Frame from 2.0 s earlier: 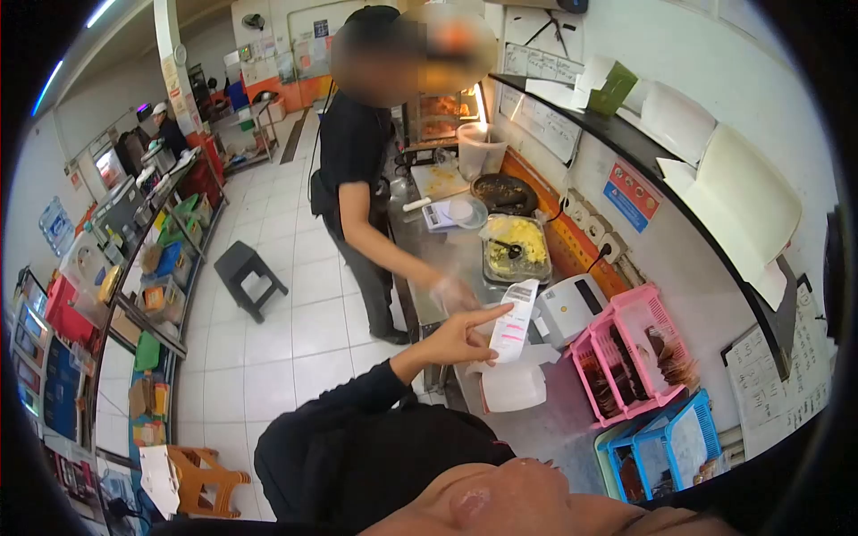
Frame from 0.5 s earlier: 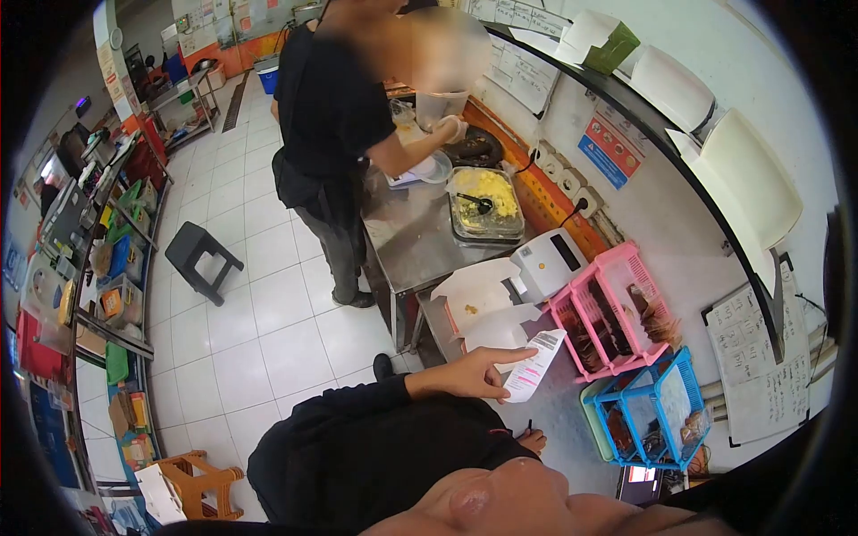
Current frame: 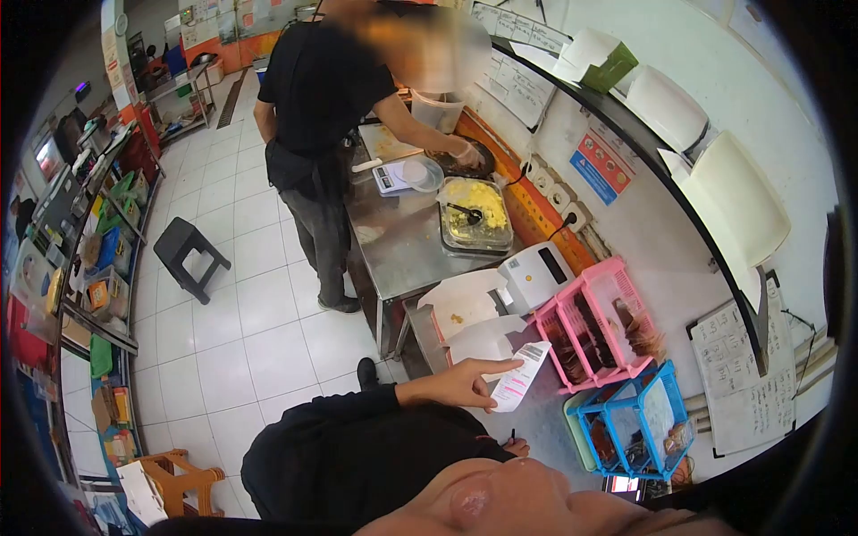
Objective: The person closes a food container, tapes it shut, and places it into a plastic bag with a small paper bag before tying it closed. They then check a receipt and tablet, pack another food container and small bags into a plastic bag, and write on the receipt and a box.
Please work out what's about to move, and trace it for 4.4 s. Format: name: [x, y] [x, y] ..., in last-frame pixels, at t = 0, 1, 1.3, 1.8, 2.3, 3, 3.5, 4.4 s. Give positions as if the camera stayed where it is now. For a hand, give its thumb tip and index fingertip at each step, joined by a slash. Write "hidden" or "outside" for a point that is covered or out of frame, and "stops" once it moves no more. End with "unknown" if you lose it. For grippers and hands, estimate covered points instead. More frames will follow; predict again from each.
white receipt with pink highlights: [519, 377] [541, 388] [539, 386] [537, 385] [531, 387] [533, 395] stops
left hand: [491, 407]/[520, 364] [510, 416]/[542, 373] [508, 414]/[539, 372] [508, 412]/[540, 373] [501, 414]/[533, 375] [503, 418]/[535, 383] stops

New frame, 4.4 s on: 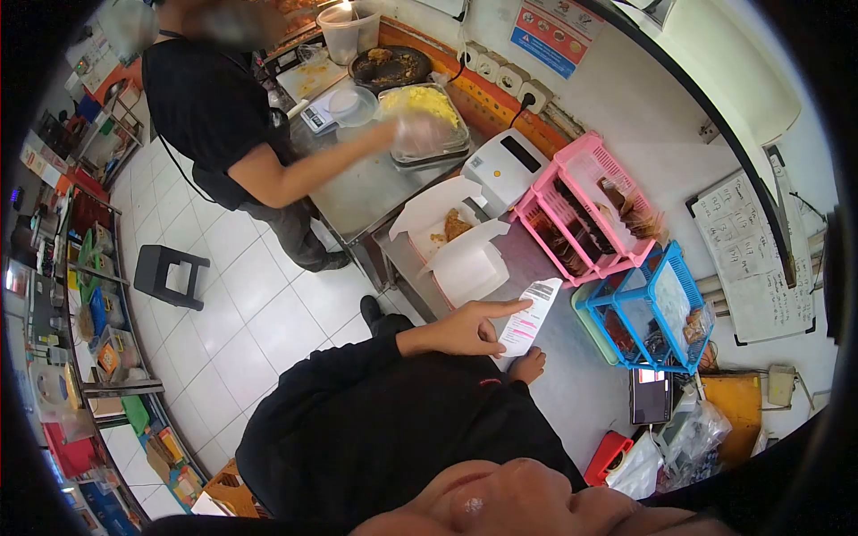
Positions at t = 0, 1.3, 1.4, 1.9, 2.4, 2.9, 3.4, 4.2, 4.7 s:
white receipt with pink highlights: [528, 318] [459, 177] [457, 173] [406, 149] [362, 155] [340, 152] [289, 142] [265, 174] [243, 206]
black pen: hidden [485, 234] [484, 228] [532, 278] [492, 326] [482, 333] [479, 336] [480, 334] [473, 327]
left hand: [503, 353]/[529, 299] [442, 132]/[488, 126] [432, 131]/[485, 131] [380, 115]/[436, 115] [346, 123]/[389, 116] [319, 123]/[369, 110] [248, 160]/[287, 136] [204, 161]/[216, 133] [334, 82]/[396, 70]
right hand: [526, 350]/[531, 350] [457, 222]/[455, 226] [457, 216]/[455, 220] [565, 261]/[528, 251] [487, 329]/[503, 325] [487, 335]/[509, 329] [480, 342]/[503, 341] [486, 347]/[503, 333] [475, 346]/[487, 339]

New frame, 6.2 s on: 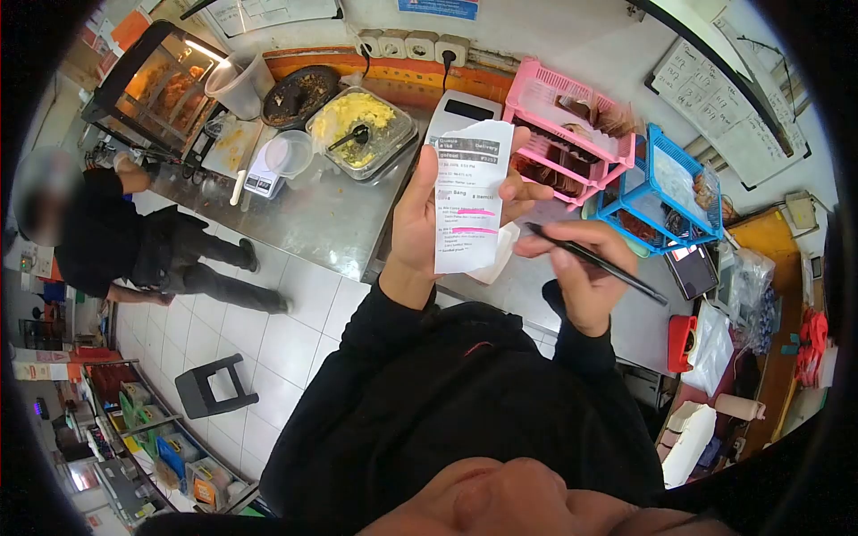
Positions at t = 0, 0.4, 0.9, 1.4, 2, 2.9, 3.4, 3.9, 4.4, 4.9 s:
white receipt with pink highlights: [471, 197] [502, 205] [512, 204] [510, 199] [511, 210] [669, 364] [636, 265] [587, 278] stops
black pen: [597, 263] [592, 254] [619, 267] [611, 268] [593, 323] [672, 463] [717, 326] [713, 183] [731, 203] [571, 263]
clear zip bag of brown seasoning: hidden hidden hidden hidden hidden hidden hidden hidden [724, 191] [559, 269]
left hand: [419, 142]/[522, 135] [445, 150]/[539, 139] [456, 152]/[554, 142] [456, 147]/[547, 138] [479, 159]/[556, 170] [673, 328]/[700, 325] [636, 246]/[648, 244] [566, 267]/[556, 250] [528, 282]/[521, 274] [553, 260]/[552, 260]
right hand: [557, 250]/[551, 230] [537, 243]/[537, 231] [570, 253]/[568, 240] [567, 247]/[566, 238] [573, 292]/[591, 293] [697, 439]/[691, 419] [718, 292]/[722, 291] [700, 177]/[717, 181] [723, 192]/[734, 194] [559, 268]/[567, 262]

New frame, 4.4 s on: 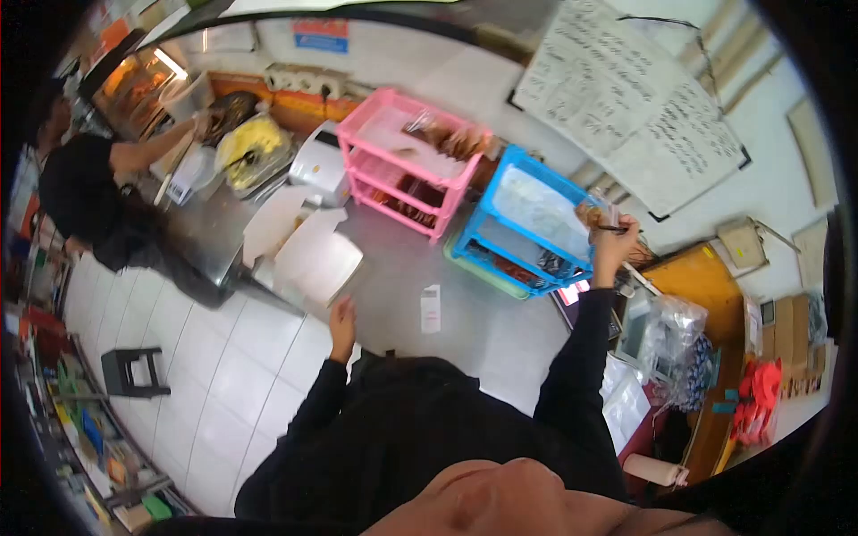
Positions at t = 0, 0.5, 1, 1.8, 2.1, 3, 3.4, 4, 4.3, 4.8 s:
black pen: [610, 229] [402, 293] [416, 290] [430, 306] [434, 302] [507, 321] [488, 316] [425, 301] [386, 289] [375, 313]
clear zip bag of brown seasoning: [599, 214] [395, 296] [408, 308] [416, 309] [423, 305] [440, 334] [435, 297] [422, 314] [396, 310] [367, 323]
left hand: [352, 306]/[350, 298] [379, 287]/[385, 288] [392, 306]/[396, 306] [402, 315]/[399, 318] [411, 304]/[402, 308] [429, 324]/[416, 338] [411, 276]/[421, 273] [389, 298]/[387, 297] [345, 290]/[346, 294] [264, 247]/[274, 246]
right hand: [598, 215]/[615, 218] [390, 296]/[397, 291] [409, 300]/[413, 286] [408, 311]/[422, 304] [421, 302]/[437, 298] [456, 325]/[473, 292] [452, 285]/[450, 285] [397, 294]/[396, 296] [360, 286]/[362, 295] [359, 310]/[363, 306]

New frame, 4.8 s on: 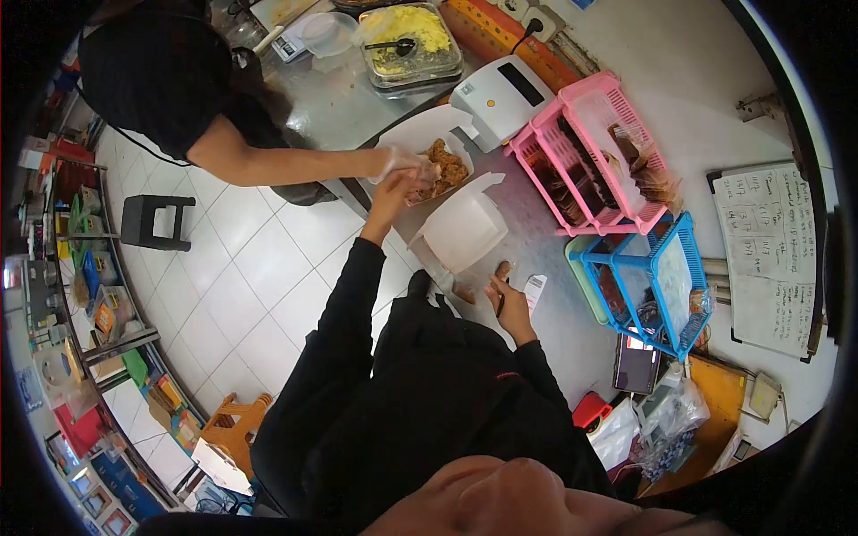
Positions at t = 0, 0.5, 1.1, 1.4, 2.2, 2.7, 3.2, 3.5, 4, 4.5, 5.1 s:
black pen: [503, 297] [521, 287] [534, 315] [545, 308] [600, 399] [581, 395] [570, 373] [566, 396] [568, 415] [539, 436] [591, 421]
paper takeaway box of fried chicken: [432, 167] [428, 170] [421, 169] [427, 162] [575, 367] [569, 366] [565, 363] [566, 369] [564, 370] [562, 361] [562, 361]
left hand: [411, 172]/[418, 173] [402, 178]/[395, 180] [377, 166]/[375, 174] [370, 149]/[370, 163] [568, 338]/[562, 338] [531, 334]/[529, 329] [549, 363]/[550, 358] [541, 361]/[544, 356] [562, 361]/[574, 359] [546, 379]/[553, 374] [485, 375]/[480, 368]
right hand: [490, 288]/[490, 282] [514, 270]/[511, 282] [532, 296]/[522, 301] [543, 291]/[533, 288] [609, 388]/[600, 380] [587, 385]/[589, 385] [564, 376]/[571, 366] [563, 391]/[569, 387] [565, 409]/[569, 406] [535, 438]/[530, 434] [595, 411]/[589, 407]

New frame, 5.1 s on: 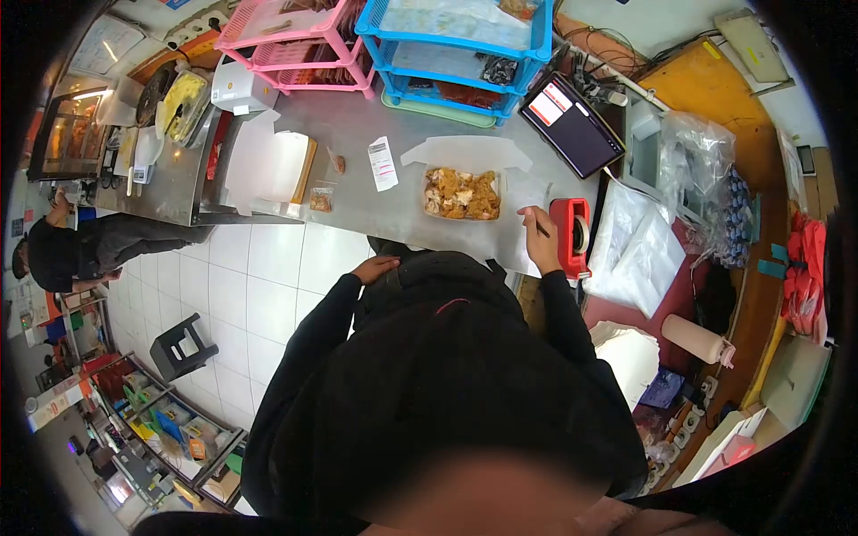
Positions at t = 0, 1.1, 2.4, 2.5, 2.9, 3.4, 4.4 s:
black pen: [539, 226] [503, 254] [504, 254] [504, 254] [504, 254] [590, 224] [495, 198]
left hand: [397, 261]/[401, 260] [389, 256]/[390, 252] [392, 255]/[388, 255] [397, 258]/[393, 257] [398, 257]/[397, 253] [387, 233]/[382, 234] [446, 200]/[442, 194]
right hand: [528, 211]/[524, 213] [481, 265]/[476, 265] [485, 264]/[481, 264] [485, 263]/[481, 264] [485, 264]/[481, 264] [577, 204]/[566, 210] [481, 182]/[492, 190]

